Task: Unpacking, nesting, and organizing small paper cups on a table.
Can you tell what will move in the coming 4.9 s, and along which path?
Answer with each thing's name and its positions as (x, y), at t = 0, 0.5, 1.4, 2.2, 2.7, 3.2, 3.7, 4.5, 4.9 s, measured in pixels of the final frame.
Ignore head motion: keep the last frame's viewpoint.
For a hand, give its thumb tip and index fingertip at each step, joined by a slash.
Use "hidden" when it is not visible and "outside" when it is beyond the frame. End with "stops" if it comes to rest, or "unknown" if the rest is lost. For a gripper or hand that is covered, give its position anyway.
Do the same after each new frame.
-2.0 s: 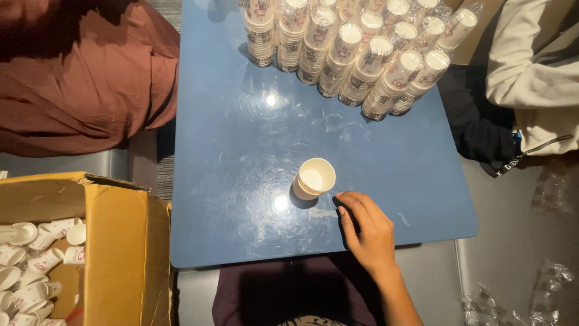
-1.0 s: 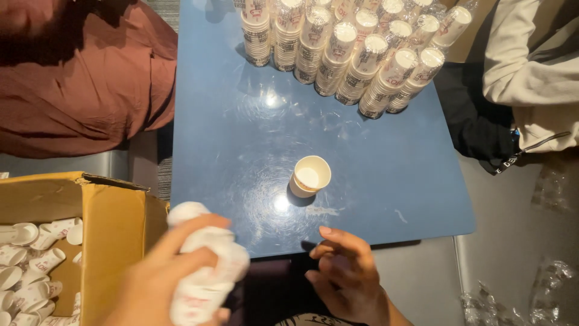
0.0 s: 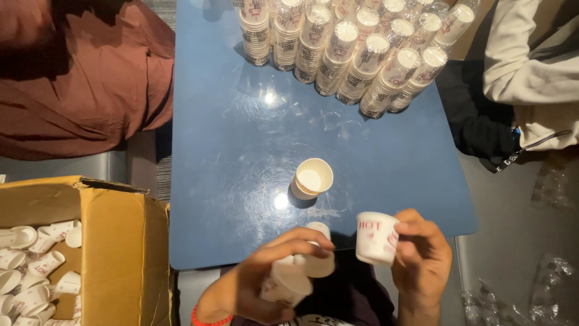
handful of white paper cups: (297, 267) (238, 218) (288, 231) (304, 233) (290, 245) (301, 239) (287, 252) (274, 240) (276, 245)
small white paper cup: (377, 238) (311, 179) hidden hidden hidden hidden hidden hidden hidden
left hand: (292, 320)/(323, 260) (210, 235)/(230, 199) (288, 251)/(281, 209) (305, 263)/(283, 212) (283, 265)/(264, 212) (295, 271)/(281, 215) (305, 275)/(309, 228) (290, 246)/(288, 210) (298, 261)/(295, 216)
right hand: (402, 251)/(406, 231) (332, 205)/(310, 189) (311, 243)/(313, 235) (310, 245)/(320, 237) (306, 259)/(308, 243) (325, 246)/(325, 234) (305, 272)/(298, 260) (326, 202)/(318, 190) (295, 267)/(287, 255)

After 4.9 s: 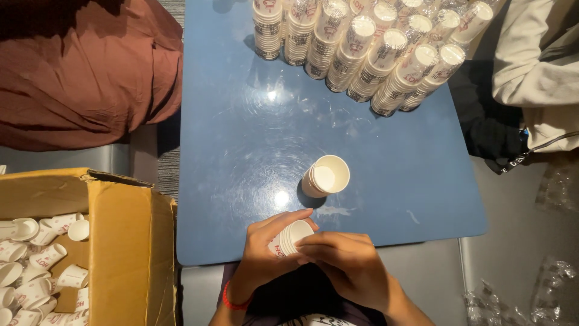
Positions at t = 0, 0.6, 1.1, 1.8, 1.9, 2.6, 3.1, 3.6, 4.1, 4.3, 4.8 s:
tall stack of nested paper cups: (323, 178) (323, 178) (323, 178) (323, 178) (323, 178) (323, 178) (323, 178) (323, 178) (315, 174) (328, 172) (316, 198)
handful of white paper cups: (290, 239) (286, 235) (287, 235) (281, 237) (282, 237) (285, 244) (283, 239) (282, 243) (220, 191) (220, 196) (220, 196)
small white paper cup: hidden hidden hidden (357, 189) (358, 163) (330, 175) hidden hidden hidden hidden hidden
small white paper cup: hidden hidden hidden hidden hidden (301, 235) (331, 172) (331, 174) hidden hidden hidden
small white paper cup: hidden hidden hidden hidden hidden hidden hidden (298, 237) (330, 166) hidden hidden
left hand: (313, 255)/(309, 210) (301, 241)/(303, 204) (303, 253)/(305, 204) (297, 248)/(299, 203) (297, 248)/(299, 203) (305, 257)/(303, 211) (294, 244)/(301, 210) (290, 251)/(305, 215) (244, 195)/(219, 170) (247, 200)/(221, 175) (311, 205)/(293, 168)
right hand: (311, 261)/(303, 249) (352, 195)/(336, 179) (306, 256)/(301, 245) (380, 210)/(372, 199) (383, 181)/(374, 173) (323, 260)/(316, 247) (350, 197)/(342, 183) (316, 258)/(306, 245) (312, 199)/(332, 184) (322, 191)/(341, 178) (348, 220)/(335, 205)

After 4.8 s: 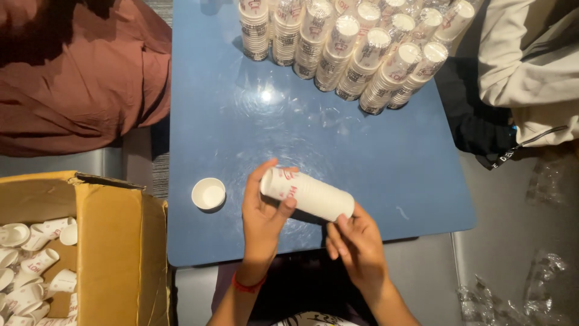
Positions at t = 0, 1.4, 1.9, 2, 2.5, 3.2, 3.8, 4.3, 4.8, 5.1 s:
tall stack of nested paper cups: (308, 194) (312, 181) (319, 184) (323, 189) (321, 187) (309, 191) (274, 196) (271, 198) (278, 203) (275, 202)
small white paper cup: hidden (353, 184) (370, 171) (384, 175) (387, 168) hidden hidden hidden hidden hidden
left hand: (301, 201)/(284, 165) (319, 211)/(276, 165) (311, 216)/(308, 168) (307, 216)/(308, 172) (298, 207)/(295, 179) (292, 207)/(280, 177) (253, 185)/(280, 178) (250, 190)/(277, 182) (261, 192)/(279, 179) (262, 194)/(280, 182)
right hand: (339, 215)/(327, 201) (351, 202)/(349, 195) (380, 184)/(380, 182) (391, 187)/(390, 184) (391, 177)/(382, 175) (357, 198)/(340, 194) (326, 296)/(311, 271) unknown

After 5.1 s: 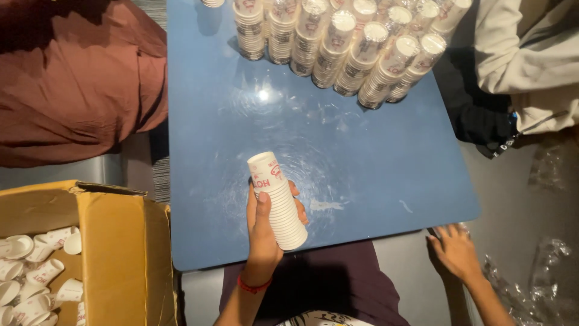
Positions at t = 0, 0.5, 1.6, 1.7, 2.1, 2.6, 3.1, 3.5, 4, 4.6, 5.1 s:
tall stack of nested paper cups: (277, 201) (279, 201) (295, 224) (331, 233) (376, 250) (370, 279) (340, 262) (345, 270) (343, 256) (336, 231) (339, 201)
clear plastic sleeve: (463, 228) (471, 229) (296, 149) (296, 149) (296, 149) (313, 130) (309, 153) (317, 167) (309, 160) (313, 170) (332, 193)
left hand: (263, 194)/(280, 181) (262, 194)/(280, 178) (273, 225)/(287, 197) (305, 227)/(318, 210) (225, 156)/(235, 127) (274, 160)/(272, 157) (294, 200)/(303, 176) (296, 203)/(302, 193) (307, 226)/(323, 209) (315, 252)/(339, 242) (342, 277)/(360, 269)
right hand: (437, 240)/(443, 223) (458, 246)/(465, 234) (320, 268)/(315, 239) (322, 278)/(309, 254) (371, 230)/(359, 202) (382, 286)/(367, 268) (341, 269)/(335, 248) (347, 264)/(343, 254) (342, 255)/(355, 213) (324, 253)/(373, 212) (344, 223)/(368, 215)

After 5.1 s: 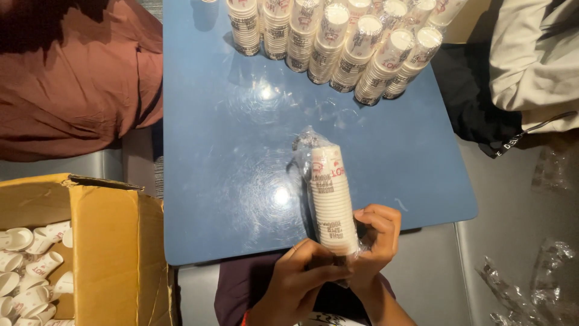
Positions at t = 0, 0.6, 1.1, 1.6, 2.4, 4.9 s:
tall stack of nested paper cups: (332, 200) (308, 190) (299, 205) (297, 204) (325, 205) (419, 91)
clear plastic sleeve: (326, 192) (312, 203) (299, 202) (298, 204) (325, 205) (419, 91)
left hand: (332, 277)/(350, 270) (316, 261)/(311, 239) (307, 222)/(299, 209) (305, 221)/(304, 211) (286, 201)/(249, 177) unknown
right hand: (336, 223)/(360, 215) (342, 219)/(350, 218) (312, 241)/(315, 223) (302, 232)/(308, 231) (325, 234)/(367, 191) (379, 188)/(379, 180)

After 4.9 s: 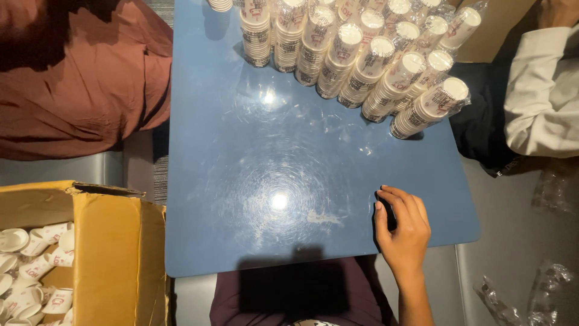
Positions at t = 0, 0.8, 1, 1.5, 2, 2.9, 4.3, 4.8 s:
short stack of paper cups: hidden (61, 286) (296, 228) (361, 188) (325, 211) (309, 231) (290, 237) (267, 226)
right hand: (380, 202)/(380, 194) (350, 226)/(346, 215) (345, 207)/(313, 183) (393, 200)/(373, 174) (343, 195)/(317, 190) (319, 230)/(320, 199) (304, 253)/(302, 244) (316, 199)/(317, 185)

